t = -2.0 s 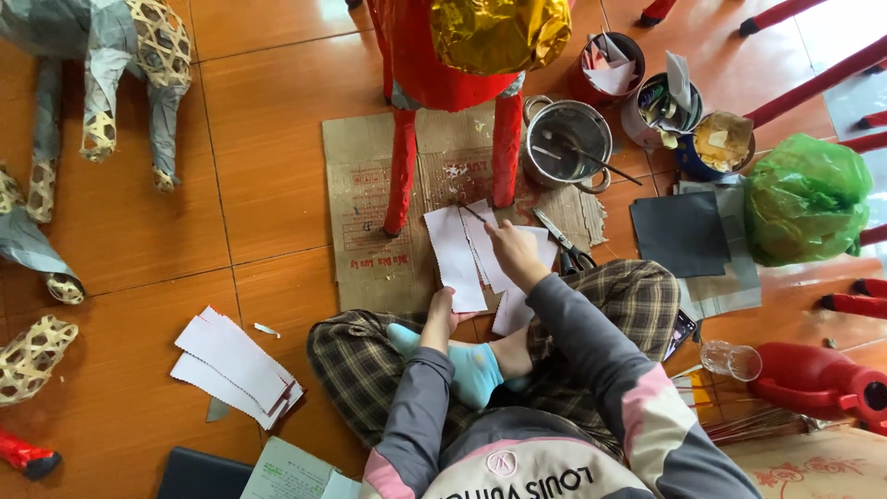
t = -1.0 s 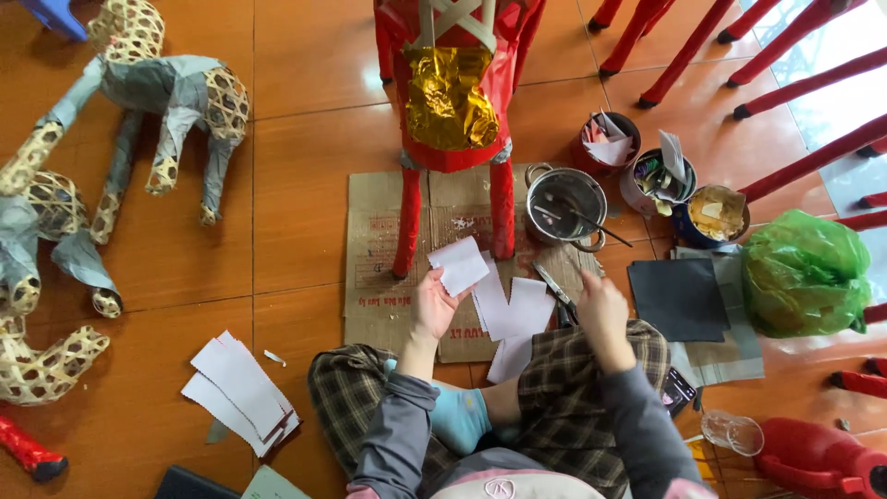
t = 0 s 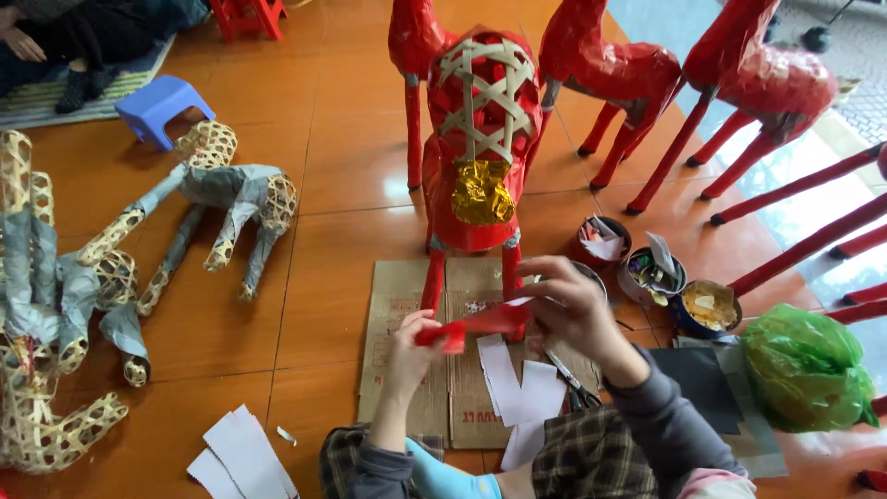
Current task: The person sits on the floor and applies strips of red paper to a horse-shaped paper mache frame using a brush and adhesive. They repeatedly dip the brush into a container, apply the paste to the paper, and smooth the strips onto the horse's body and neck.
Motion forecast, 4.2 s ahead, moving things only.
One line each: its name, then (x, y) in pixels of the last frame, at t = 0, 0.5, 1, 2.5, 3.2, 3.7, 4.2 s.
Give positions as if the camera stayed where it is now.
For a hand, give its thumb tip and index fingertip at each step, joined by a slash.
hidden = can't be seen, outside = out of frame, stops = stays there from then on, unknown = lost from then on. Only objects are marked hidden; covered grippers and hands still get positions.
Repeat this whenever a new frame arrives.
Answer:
red paper strip with white back: (478, 323) (514, 76) (495, 49) (482, 65) (484, 65) (482, 82) hidden
left hand: (454, 339)/(442, 329) (350, 89)/(357, 92) (357, 59)/(392, 36) (439, 118)/(452, 87) (454, 135)/(458, 110) (479, 164)/(477, 148) (416, 334)/(429, 343)
right hand: (529, 302)/(516, 297) (661, 66)/(667, 80) (616, 40)/(589, 10) (538, 99)/(528, 73) (535, 119)/(518, 100) (519, 146)/(504, 125) (519, 371)/(519, 366)

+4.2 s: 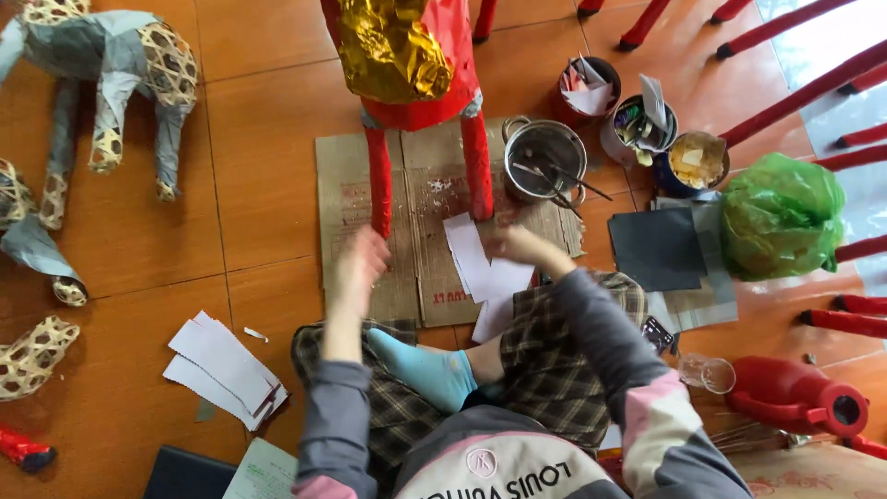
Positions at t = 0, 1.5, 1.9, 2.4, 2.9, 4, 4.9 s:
thin paste brush: (557, 193) (557, 193) (557, 193) (557, 193) (557, 193) (530, 184) (446, 252)
red paper strip with white back: hidden hidden (445, 259) (450, 287) (446, 275) (443, 270) (443, 267)
small stack of white-backed paper strips: (466, 254) (461, 254) (464, 274) (473, 270) (555, 230) hidden (558, 235)
left hand: (363, 229)/(381, 237) (461, 274)/(459, 273) (449, 279)/(449, 282) (447, 281)/(445, 284) (447, 288)/(433, 285) (439, 282)/(431, 285) (438, 280)/(435, 285)
right hand: (486, 254)/(486, 247) (472, 248)/(475, 254) (469, 272)/(469, 269) (482, 270)/(480, 261) (571, 232)/(581, 214) (542, 205)/(530, 195) (471, 269)/(462, 261)

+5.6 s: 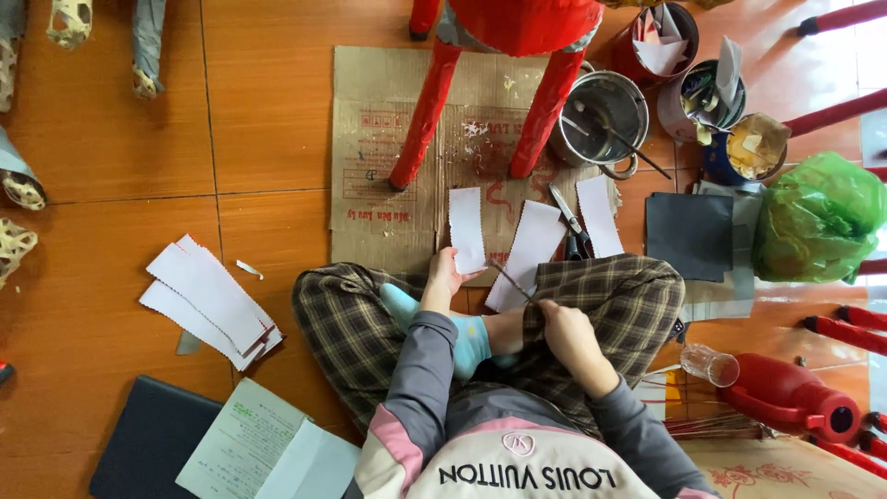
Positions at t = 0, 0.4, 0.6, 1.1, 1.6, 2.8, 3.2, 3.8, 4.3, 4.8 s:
thin paste brush: (513, 283) (472, 249) (490, 239) (499, 220) (521, 244) (633, 174) stops
red paper strip with white back: (467, 230) (465, 232) (465, 232) (465, 232) (473, 222) (585, 206) (588, 247) hidden hidden hidden
left hand: (458, 247)/(459, 252) (459, 246)/(454, 251) (459, 246)/(453, 250) (459, 244)/(451, 249) (461, 227)/(473, 227) (547, 215)/(527, 167) (559, 212)/(552, 214) unknown
right hand: (548, 314)/(539, 304) (510, 282)/(493, 269) (524, 275)/(509, 257) (526, 257)/(513, 237) (554, 290)/(544, 272) (589, 200)/(584, 184) (575, 236)/(574, 218) unknown

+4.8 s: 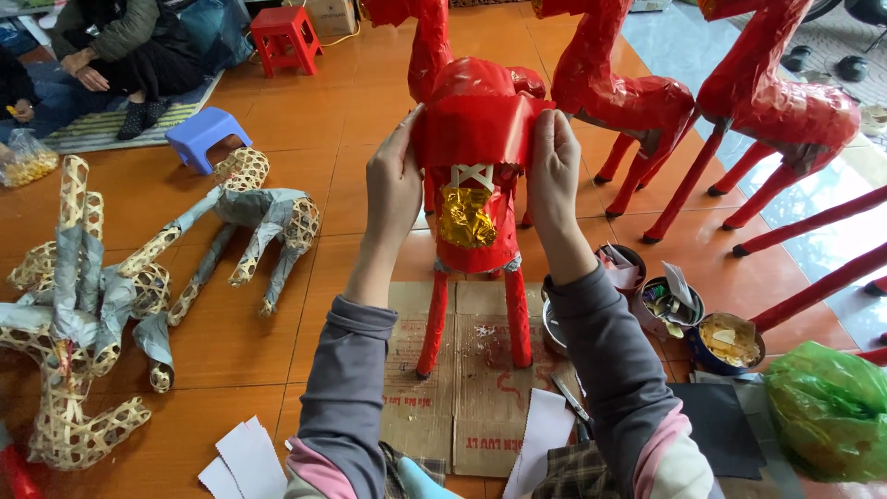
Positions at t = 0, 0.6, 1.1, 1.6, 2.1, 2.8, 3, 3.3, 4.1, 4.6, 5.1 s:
red paper strip with white back: (475, 132) (472, 131) (472, 133) (477, 130) (476, 138) (474, 151) stops
small stack of white-backed paper strips: (602, 396) (602, 396) (602, 396) (602, 396) (602, 396) (602, 396) (602, 396) (608, 393) (607, 382) (585, 387) (585, 387)
red paper strip with white back: hidden hidden hidden hidden hidden hidden hidden hidden (602, 389) (596, 402) (577, 387)
left hand: (411, 138)/(426, 103) (421, 141)/(430, 106) (427, 145)/(428, 107) (421, 145)/(424, 107) (419, 178)/(452, 166) (453, 429)/(458, 427) (453, 424)/(458, 424) (454, 427)/(460, 426) (456, 425)/(464, 425) (518, 430)/(518, 409) (484, 454)/(483, 451)
right hand: (549, 108)/(526, 136) (532, 109)/(518, 128) (528, 124)/(516, 109) (550, 131)/(533, 94) (558, 142)/(506, 115) (552, 435)/(564, 426) (536, 453)/(539, 420) (569, 404)/(576, 406) (619, 405)/(620, 394) (566, 407)/(563, 411) (589, 403)/(591, 407)

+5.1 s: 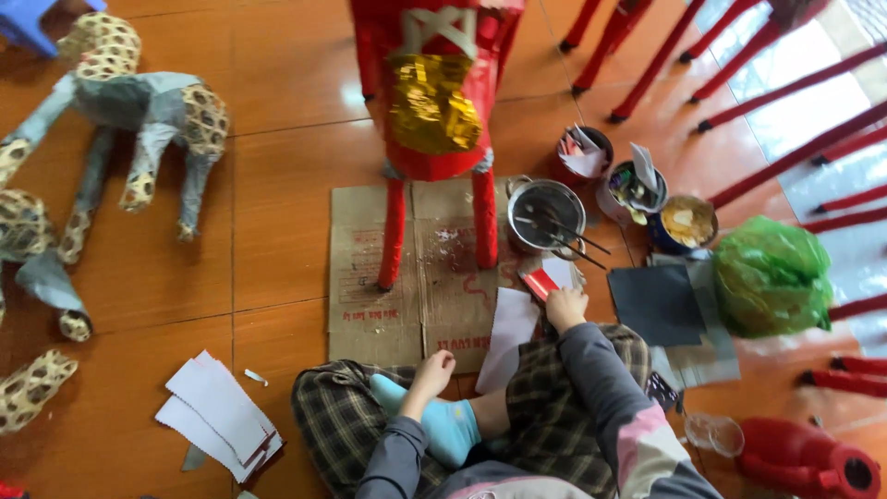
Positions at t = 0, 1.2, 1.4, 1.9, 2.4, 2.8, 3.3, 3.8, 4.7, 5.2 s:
thin paste brush: (574, 249) (574, 249) (574, 249) (574, 249) (574, 249) (574, 249) (574, 249) (574, 249) (558, 238) (539, 236)
red paper strip with white back: (541, 284) (420, 328) (420, 331) (419, 330) (419, 333) (420, 331) (419, 333) (420, 332) (419, 333) (454, 302)
left hand: (454, 361)/(453, 357) (417, 344)/(413, 334) (420, 343)/(410, 334) (420, 344)/(409, 337) (424, 346)/(414, 338) (423, 346)/(410, 339) (424, 346)/(410, 339) (424, 346)/(411, 339) (424, 352)/(408, 337) (447, 325)/(441, 307)
right hand: (552, 298)/(554, 300) (637, 338)/(637, 339) (640, 274)/(632, 275) (542, 263)/(532, 244) (673, 330)/(671, 323) (657, 272)/(657, 247) (641, 272)/(670, 228) (648, 290)/(684, 258) (565, 260)/(569, 250) (555, 257)/(551, 251)

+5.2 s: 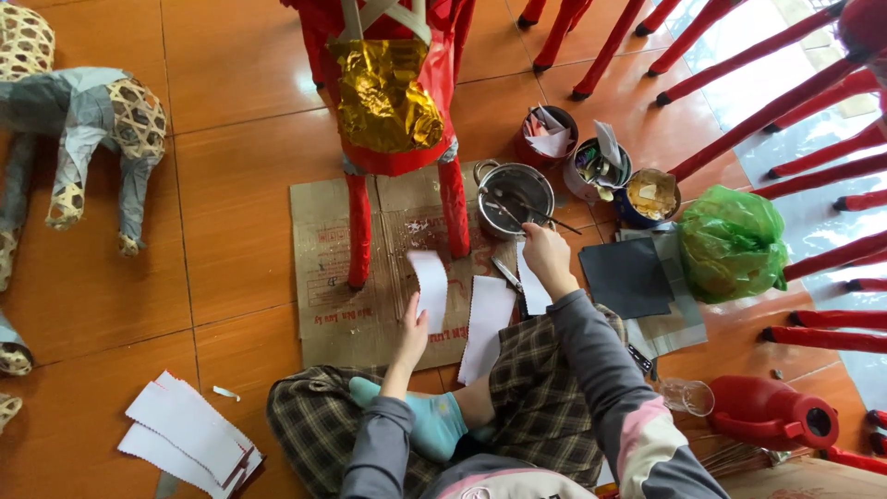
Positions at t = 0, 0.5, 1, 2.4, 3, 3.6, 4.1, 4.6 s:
thin paste brush: (510, 215) (506, 291) (416, 297) (435, 300) (419, 311) (460, 293) (526, 271) (565, 226)
red paper strip with white back: (430, 290) (421, 309) (423, 311) (421, 312) (421, 309) (422, 309) (427, 310) (442, 322)
left hand: (424, 314)/(417, 295) (421, 324)/(415, 320) (422, 325)/(421, 328) (421, 325)/(418, 328) (421, 324)/(416, 326) (425, 322)/(425, 324) stops
right hand: (528, 235)/(523, 229) (515, 297)/(506, 292) (455, 324)/(439, 307) (462, 330)/(449, 313) (454, 338)/(437, 325) (473, 310)/(461, 300) (542, 295)/(535, 281) (467, 316)/(453, 304)

